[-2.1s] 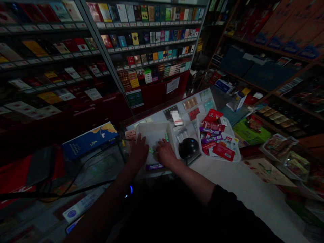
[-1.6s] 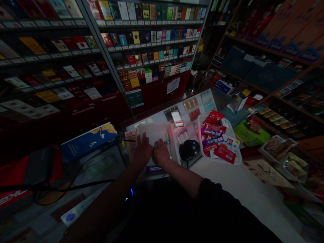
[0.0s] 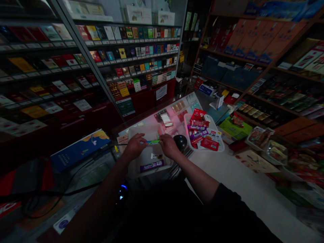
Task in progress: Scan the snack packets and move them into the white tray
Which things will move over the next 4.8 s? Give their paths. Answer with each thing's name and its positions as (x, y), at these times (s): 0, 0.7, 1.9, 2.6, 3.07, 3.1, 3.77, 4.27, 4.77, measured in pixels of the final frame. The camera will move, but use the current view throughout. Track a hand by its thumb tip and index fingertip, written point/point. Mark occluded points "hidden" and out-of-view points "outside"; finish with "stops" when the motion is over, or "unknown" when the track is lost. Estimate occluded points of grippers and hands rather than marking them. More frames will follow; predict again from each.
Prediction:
green and blue candy stick pack: (153, 142) (172, 129) (179, 124) (178, 124) (178, 122) (178, 122) (178, 124) (177, 128) (180, 126)
left hand: (147, 143)/(147, 144) (167, 130)/(165, 129) (175, 126)/(173, 124) (173, 124)/(172, 124) (175, 122)/(172, 121) (175, 122)/(172, 122) (175, 128)/(172, 126) (174, 129)/(171, 128) (176, 129)/(174, 127)
right hand: (160, 141)/(158, 141) (180, 130)/(178, 130) (186, 125)/(183, 123) (184, 124)/(181, 124) (184, 123)/(183, 122) (184, 123)/(183, 122) (185, 123)/(180, 126) (184, 123)/(179, 127) (187, 122)/(182, 128)

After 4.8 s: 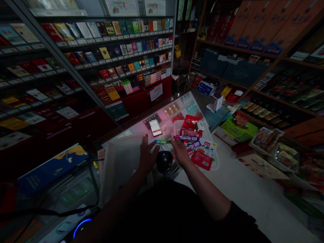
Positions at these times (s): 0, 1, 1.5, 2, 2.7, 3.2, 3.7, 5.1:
green and blue candy stick pack: (163, 142) (191, 140) (192, 144) hidden hidden hidden hidden hidden
long purple candy packet: (137, 187) (137, 187) (137, 187) (137, 187) (124, 192) (125, 191) (123, 189) (135, 158)
left hand: (158, 146)/(158, 142) (192, 141)/(189, 141) (188, 141)/(186, 139) (139, 155)/(139, 151) (122, 191)/(123, 185) (124, 190)/(125, 186) (118, 182)/(120, 183) (122, 154)/(125, 154)
right hand: (171, 139)/(167, 143) (198, 138)/(193, 141) (198, 139)/(195, 141) (187, 142)/(187, 139) (135, 181)/(134, 179) (136, 185)/(137, 181) (135, 182)/(136, 179) (157, 148)/(154, 150)

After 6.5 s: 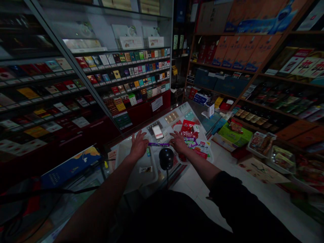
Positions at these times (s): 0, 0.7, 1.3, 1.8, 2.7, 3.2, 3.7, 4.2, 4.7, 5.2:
long purple candy packet: (158, 144) (160, 144) (173, 141) (189, 138) (187, 140) stops
small white and yellow snack packet: (145, 169) (145, 169) (145, 169) (145, 169) (145, 169) (145, 169) (147, 169) (145, 172) (141, 172) (138, 167)
left hand: (147, 143)/(149, 144) (148, 142)/(150, 143) (164, 140)/(165, 141) (180, 138)/(180, 140) (175, 138)/(175, 138) (139, 168)/(141, 164) (141, 172)/(142, 168) (140, 173)/(142, 168) (137, 171)/(140, 171) (135, 167)/(136, 166)
right hand: (171, 144)/(169, 144) (172, 142)/(170, 143) (186, 138)/(183, 138) (200, 135)/(198, 136) (202, 136)/(200, 136) (194, 138)/(193, 138) (167, 149)/(165, 148) (152, 161)/(150, 160) (147, 170)/(145, 168) (147, 166)/(144, 166)

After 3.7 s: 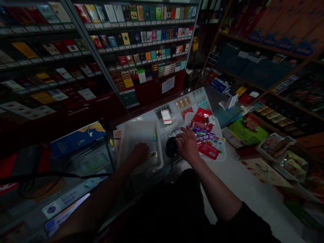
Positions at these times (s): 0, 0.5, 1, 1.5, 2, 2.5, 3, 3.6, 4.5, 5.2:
small white and yellow snack packet: (151, 155) (149, 157) (146, 157) (144, 153) (149, 145) (154, 138) (168, 131) (175, 133) (175, 134) (177, 135)
left hand: (145, 157)/(147, 153) (144, 157)/(147, 153) (142, 156)/(144, 156) (140, 152)/(141, 151) (141, 146)/(144, 144) (146, 138)/(147, 140) (159, 132)/(161, 133) (168, 132)/(168, 134) (168, 133)/(171, 133) (171, 134)/(173, 134)
right hand: (178, 139)/(176, 138) (159, 150)/(157, 149) (153, 157)/(151, 155) (152, 153)/(150, 152) (155, 146)/(154, 146) (161, 136)/(160, 137) (175, 129)/(174, 130) (183, 130)/(182, 131) (184, 132)/(183, 132) (186, 134)/(185, 134)

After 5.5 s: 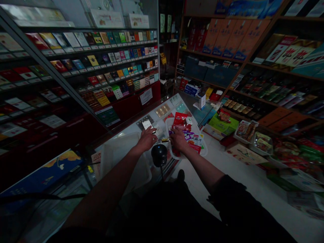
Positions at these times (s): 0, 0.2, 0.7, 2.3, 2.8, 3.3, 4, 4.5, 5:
small white and yellow snack packet: (163, 141) (166, 139) (178, 140) (181, 140) stops
green and blue candy stick pack: (137, 150) (137, 150) (137, 150) (137, 150) hidden hidden (132, 148) (138, 141) (149, 136)
left hand: (156, 141)/(157, 141) (158, 139)/(161, 140) (170, 139)/(171, 141) (137, 157)/(136, 153) unknown
right hand: (170, 138)/(169, 138) (174, 137)/(172, 137) (183, 139)/(182, 140) (137, 146)/(136, 145) unknown

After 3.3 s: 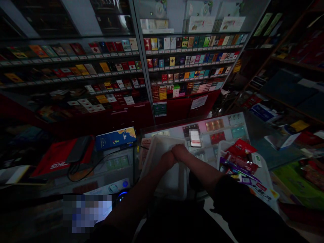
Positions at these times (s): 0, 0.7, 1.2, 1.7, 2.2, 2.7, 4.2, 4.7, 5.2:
green and blue candy stick pack: hidden (179, 153) (191, 153) (207, 156) (213, 159) (215, 160) (210, 158) (207, 159) (207, 160)
left hand: (178, 161)/(178, 156) (176, 159)/(176, 153) (186, 157)/(185, 153) (200, 158)/(195, 154) (206, 158)/(202, 153) (209, 158)/(205, 154) (204, 160)/(202, 154) unknown
right hand: (175, 154)/(174, 153) (183, 147)/(183, 146) (197, 151)/(197, 149) (211, 158)/(211, 155) (219, 161)/(218, 161) (222, 166)/(219, 158) (222, 162)/(213, 158) (221, 165)/(209, 160) (216, 169)/(209, 161)

